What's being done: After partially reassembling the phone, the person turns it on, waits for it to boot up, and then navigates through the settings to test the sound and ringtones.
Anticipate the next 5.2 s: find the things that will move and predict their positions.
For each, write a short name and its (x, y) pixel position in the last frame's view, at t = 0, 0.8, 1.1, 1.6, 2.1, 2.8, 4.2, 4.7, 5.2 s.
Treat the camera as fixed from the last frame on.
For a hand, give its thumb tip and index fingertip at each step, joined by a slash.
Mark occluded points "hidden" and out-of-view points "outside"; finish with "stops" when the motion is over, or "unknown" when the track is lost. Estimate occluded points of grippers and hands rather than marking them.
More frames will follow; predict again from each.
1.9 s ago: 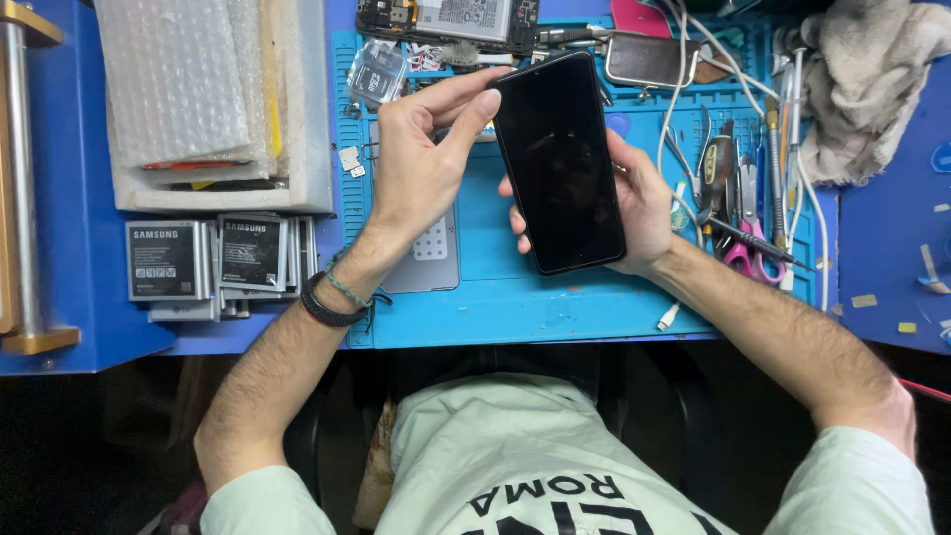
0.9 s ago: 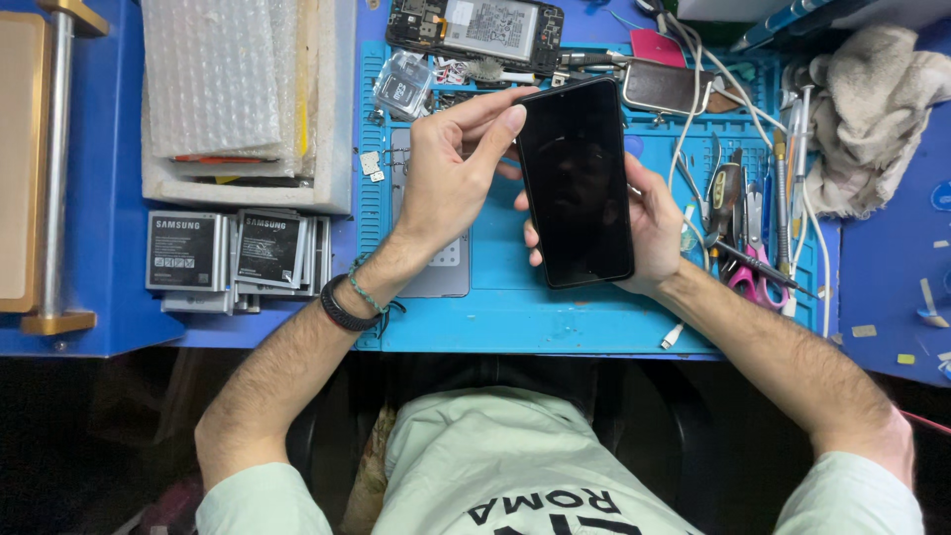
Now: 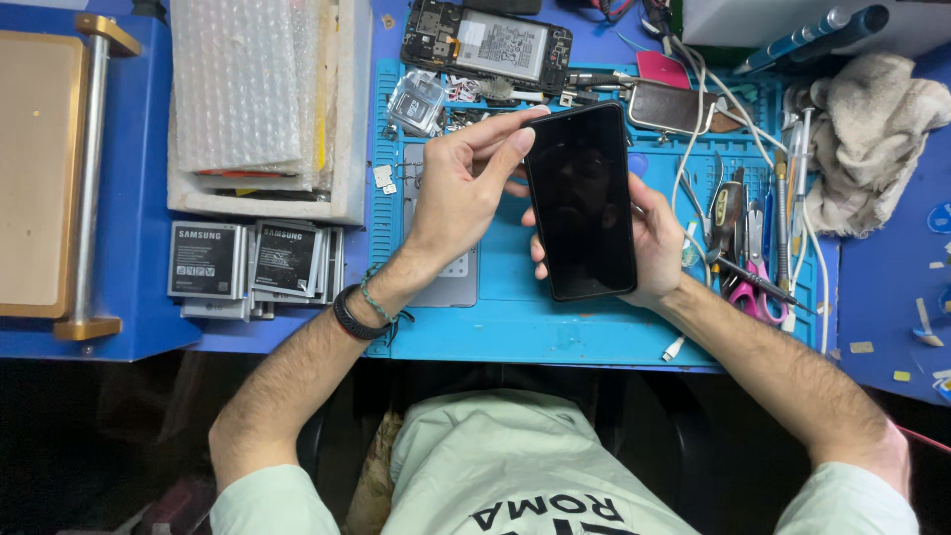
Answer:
left hand: (533, 135)/(544, 110) (535, 134)/(545, 110) (532, 140)/(548, 111) (533, 141)/(548, 114) (530, 136)/(544, 134) (538, 137)/(557, 130) (543, 160)/(566, 151) stops
right hand: (626, 175)/(544, 169) (621, 176)/(539, 169) (630, 175)/(539, 182) (629, 172)/(534, 190) (643, 171)/(531, 196) (651, 171)/(533, 192) (640, 170)/(540, 184) stops

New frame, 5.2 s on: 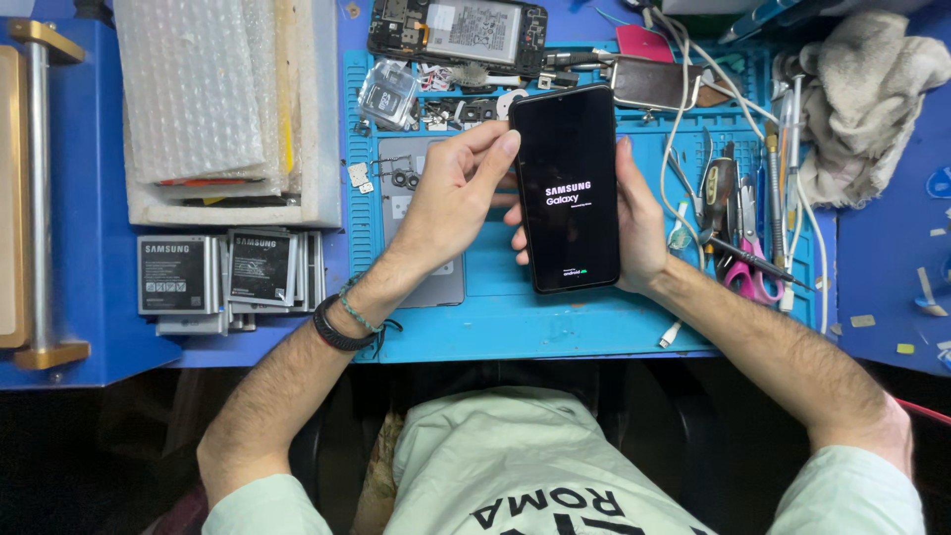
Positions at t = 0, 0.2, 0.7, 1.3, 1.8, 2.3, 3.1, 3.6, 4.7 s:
left hand: (520, 145)/(544, 134) (518, 144)/(542, 134) (520, 143)/(542, 142) (519, 141)/(541, 142) (518, 141)/(539, 140) (516, 144)/(538, 148) (511, 131)/(515, 152) (510, 135)/(534, 131) (516, 143)/(531, 130)
right hand: (620, 146)/(516, 172) (619, 147)/(516, 174) (622, 146)/(518, 176) (625, 142)/(516, 178) (621, 145)/(516, 178) (622, 144)/(517, 183) (623, 144)/(513, 157) (556, 196)/(523, 172) (624, 150)/(516, 170)

